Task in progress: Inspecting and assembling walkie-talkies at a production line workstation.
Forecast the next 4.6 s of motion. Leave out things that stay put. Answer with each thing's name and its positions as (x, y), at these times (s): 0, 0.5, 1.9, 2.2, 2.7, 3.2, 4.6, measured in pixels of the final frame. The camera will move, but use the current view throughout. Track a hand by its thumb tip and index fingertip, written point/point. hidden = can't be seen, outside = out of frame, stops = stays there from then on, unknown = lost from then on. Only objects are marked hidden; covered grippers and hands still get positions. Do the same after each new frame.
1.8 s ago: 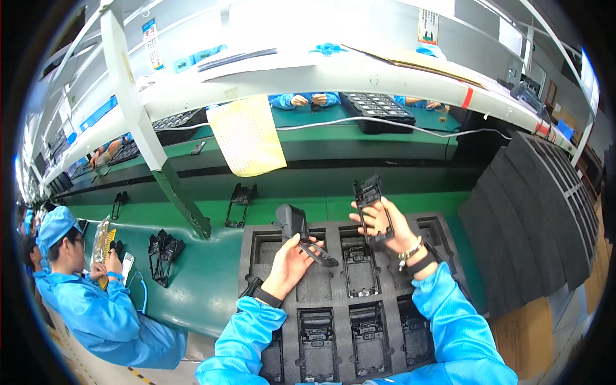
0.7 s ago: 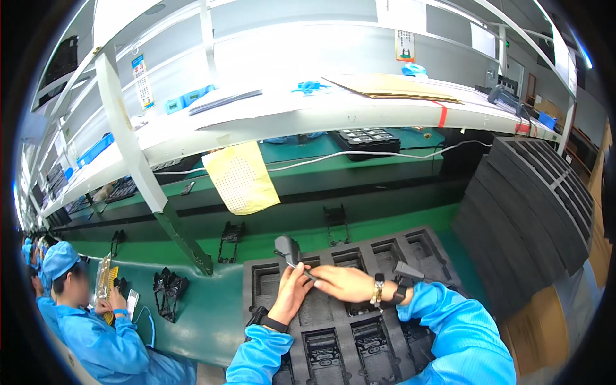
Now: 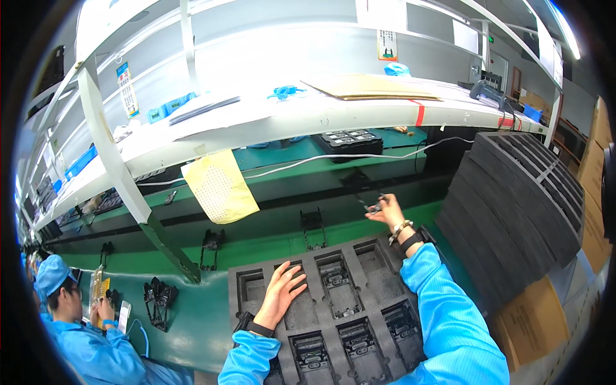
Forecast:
black plastic device housing: (364, 191) (378, 204) (371, 217) stops
black plastic device housing: (339, 286) (339, 286) (339, 286) (339, 286) (346, 282) (338, 265) (336, 262)
black plastic device housing: (274, 371) (274, 371) (274, 371) (274, 371) (258, 360) (293, 273) (302, 271)
left hand: (288, 274)/(290, 261) (290, 276)/(293, 264) (260, 375)/(248, 349) (257, 373)/(246, 346) (235, 355)/(237, 349) (285, 276)/(283, 254) (272, 266)/(299, 258)
right hand: (378, 198)/(379, 196) (390, 212)/(391, 214) (353, 290)/(348, 268) (352, 285)/(349, 271) (352, 270)/(348, 257) (340, 264)/(336, 243) (347, 255)/(335, 248)

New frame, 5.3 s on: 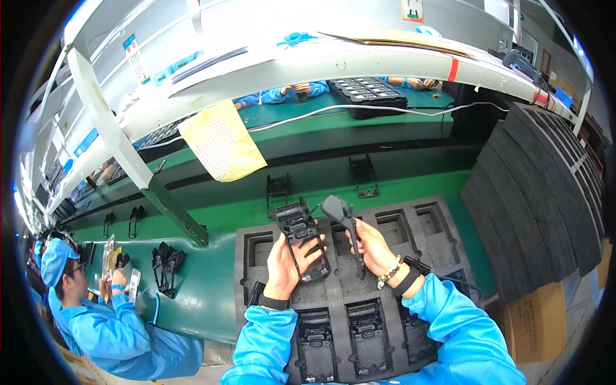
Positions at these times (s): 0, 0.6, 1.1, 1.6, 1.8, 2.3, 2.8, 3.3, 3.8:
black plastic device housing: (346, 227) (346, 233) (338, 239) (338, 238) (336, 239) (338, 235) (351, 222) stops
black plastic device housing: (302, 237) (318, 244) (316, 243) (316, 242) (315, 243) (313, 242) (286, 232) (303, 231) (307, 232)
left hand: (282, 230)/(307, 218) (324, 247)/(303, 224) (321, 244)/(296, 224) (323, 245)/(295, 224) (323, 245)/(294, 224) (320, 244)/(295, 224) (289, 232)/(288, 224) (292, 232)/(292, 225) (295, 232)/(295, 226)
right hand: (360, 220)/(350, 226) (347, 247)/(342, 232) (341, 244)/(336, 239) (344, 242)/(333, 239) (343, 243)/(332, 240) (347, 237)/(331, 238) (369, 211)/(344, 215) (372, 209)/(354, 212) (371, 211)/(353, 215)

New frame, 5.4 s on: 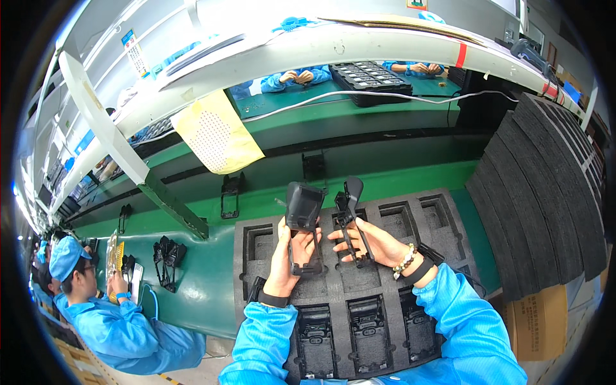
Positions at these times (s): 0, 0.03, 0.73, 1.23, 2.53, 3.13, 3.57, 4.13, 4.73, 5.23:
black plastic device housing: (304, 224) (304, 224) (297, 232) hidden (291, 225) (296, 227) (297, 229) (285, 231) (287, 240) (289, 241)
left hand: (285, 226)/(294, 209) (284, 225)/(295, 209) (274, 232)/(292, 207) unknown
right hand: (358, 217)/(335, 228) (357, 219)/(335, 228) (347, 240)/(349, 202) (341, 249)/(351, 202) (388, 209)/(340, 209) (388, 208)/(339, 212) (384, 209)/(339, 215) (381, 211)/(340, 213) (375, 208)/(342, 208) (373, 208)/(341, 209)

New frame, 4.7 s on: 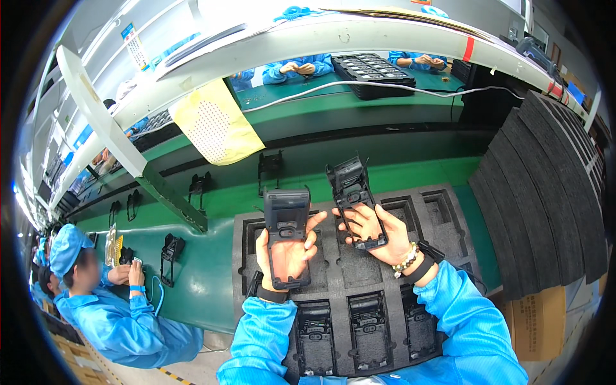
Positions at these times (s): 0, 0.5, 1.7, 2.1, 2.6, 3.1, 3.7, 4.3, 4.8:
black plastic device housing: (355, 200) (353, 200) (355, 197) (331, 216) (344, 162) (335, 183) stops
black plastic device housing: (288, 234) (290, 234) (289, 236) (270, 236) (243, 245) (254, 224) (317, 197) (424, 154) (442, 184)
left hand: (261, 226)/(305, 204) (262, 223)/(310, 205) (261, 222)/(310, 205) (269, 216)/(301, 205) (277, 214)/(308, 206) (282, 218)/(280, 204) (289, 220)/(279, 197) (294, 224)/(296, 205) (294, 215)/(303, 202)
right hand: (378, 202)/(345, 202) (377, 202)/(343, 203) (373, 213)/(349, 198) (365, 197)/(350, 196) (362, 155)/(356, 149) (322, 167)/(316, 169) (364, 196)/(356, 200) (433, 169)/(430, 166) (423, 178)/(422, 170)

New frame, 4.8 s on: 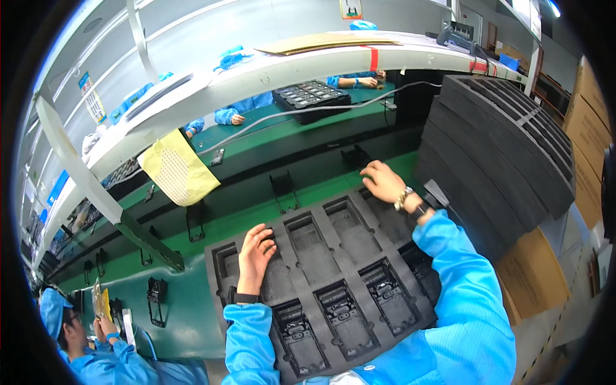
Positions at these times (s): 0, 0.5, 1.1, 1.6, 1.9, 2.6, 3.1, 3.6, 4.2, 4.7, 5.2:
left hand: (256, 236)/(263, 225) (297, 318)/(282, 288) (289, 342)/(280, 307) (372, 363)/(393, 338) outside/(456, 384) (419, 372)/(402, 372) outside outside outside outside outside
right hand: (366, 181)/(364, 174) (436, 278)/(438, 251) (441, 266)/(434, 243) (439, 261)/(430, 236) (391, 202)/(389, 191) (384, 192)/(380, 194) (387, 193)/(383, 194) unknown

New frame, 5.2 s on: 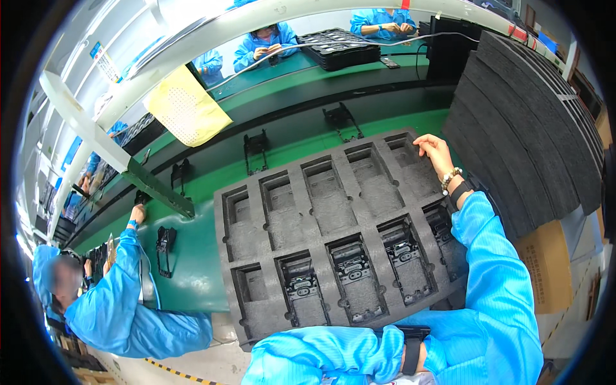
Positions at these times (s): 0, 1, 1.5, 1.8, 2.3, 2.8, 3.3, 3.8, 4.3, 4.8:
black plastic device housing: (302, 289) (302, 289) (302, 289) (302, 289) (302, 289) (290, 295) (267, 171) (280, 178) (293, 173) (284, 175)
black plastic device housing: (444, 236) (444, 236) (444, 236) (444, 236) (444, 236) (447, 236) (453, 185) (342, 167) (339, 166) (335, 167)
left hand: (443, 382)/(453, 374) (449, 379)/(460, 369) (426, 376)/(439, 364) (346, 365)/(372, 352) (298, 301)/(286, 276) (274, 287)/(281, 271) (251, 193)/(254, 140) (282, 186)/(279, 168) (274, 178)/(302, 168) (269, 180)/(297, 164)
right hand: (420, 144)/(415, 144) (425, 142)/(418, 143) (423, 142)/(416, 142) (432, 150)/(425, 149) (460, 240)/(465, 215) (462, 233)/(460, 213) (461, 187)/(462, 173) (345, 170)/(340, 145) (346, 168)/(336, 151) (335, 167)/(332, 151)

